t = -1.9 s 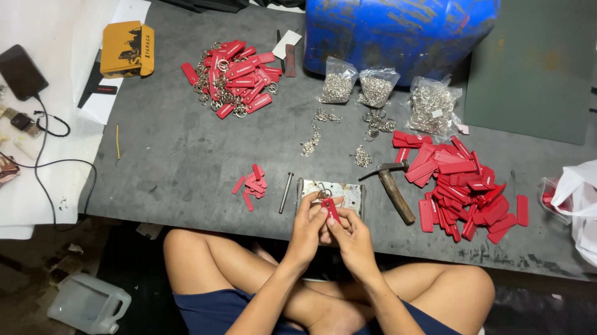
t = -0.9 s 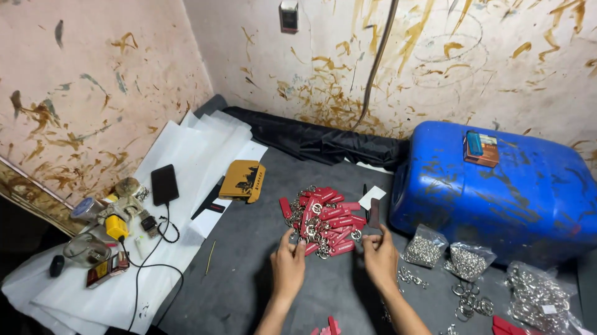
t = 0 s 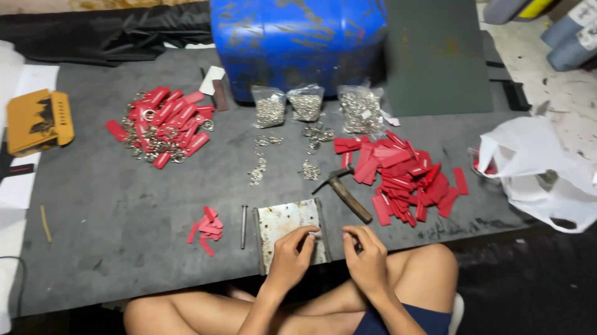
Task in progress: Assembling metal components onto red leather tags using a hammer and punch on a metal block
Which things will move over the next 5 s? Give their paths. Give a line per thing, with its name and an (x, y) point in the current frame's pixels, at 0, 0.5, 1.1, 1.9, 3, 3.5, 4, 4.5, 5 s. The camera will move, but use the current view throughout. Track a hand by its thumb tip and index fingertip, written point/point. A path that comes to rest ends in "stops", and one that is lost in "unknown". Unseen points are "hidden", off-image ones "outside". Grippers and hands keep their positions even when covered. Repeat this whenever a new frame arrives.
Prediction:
red leather tag with white lettering: (382, 209) (375, 208) (293, 233) (294, 235) (294, 235) (294, 235) (291, 240) (291, 239) (289, 244)
small red leather strip: hidden hidden hidden hidden (290, 264) (296, 269) (308, 228) (304, 234) (302, 235)
left hand: (311, 239)/(316, 230) (325, 243)/(329, 235) (272, 244)/(271, 232) (199, 250)/(200, 243) (287, 267)/(291, 265) (288, 274)/(293, 271) (286, 241)/(285, 236) (291, 244)/(289, 233) (286, 246)/(292, 237)
right hand: (347, 237)/(344, 230) (375, 221)/(380, 213) (288, 254)/(292, 237) (215, 230)/(218, 228) (295, 267)/(293, 263) (302, 284)/(300, 270) (305, 231)/(305, 229) (300, 237)/(297, 236) (298, 239)/(296, 237)

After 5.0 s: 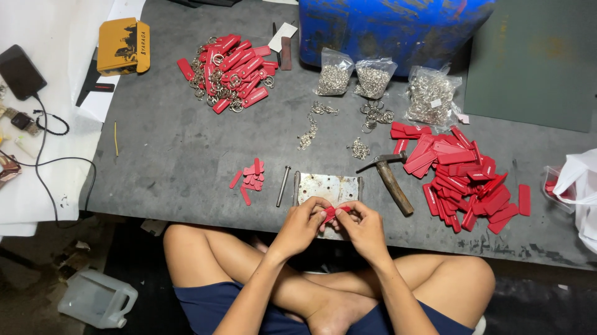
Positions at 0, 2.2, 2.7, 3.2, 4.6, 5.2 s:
red leather tag with white lettering: (327, 215) (322, 213) (324, 214) (322, 214) stops
small red leather strip: (342, 210) (339, 208) (342, 207) (341, 207) (333, 194) (337, 199)
right hand: (337, 213)/(335, 210) (522, 236)/(527, 229) (344, 211)/(342, 211) (346, 208)/(345, 206) (333, 204)/(330, 202) (331, 208)/(345, 195)

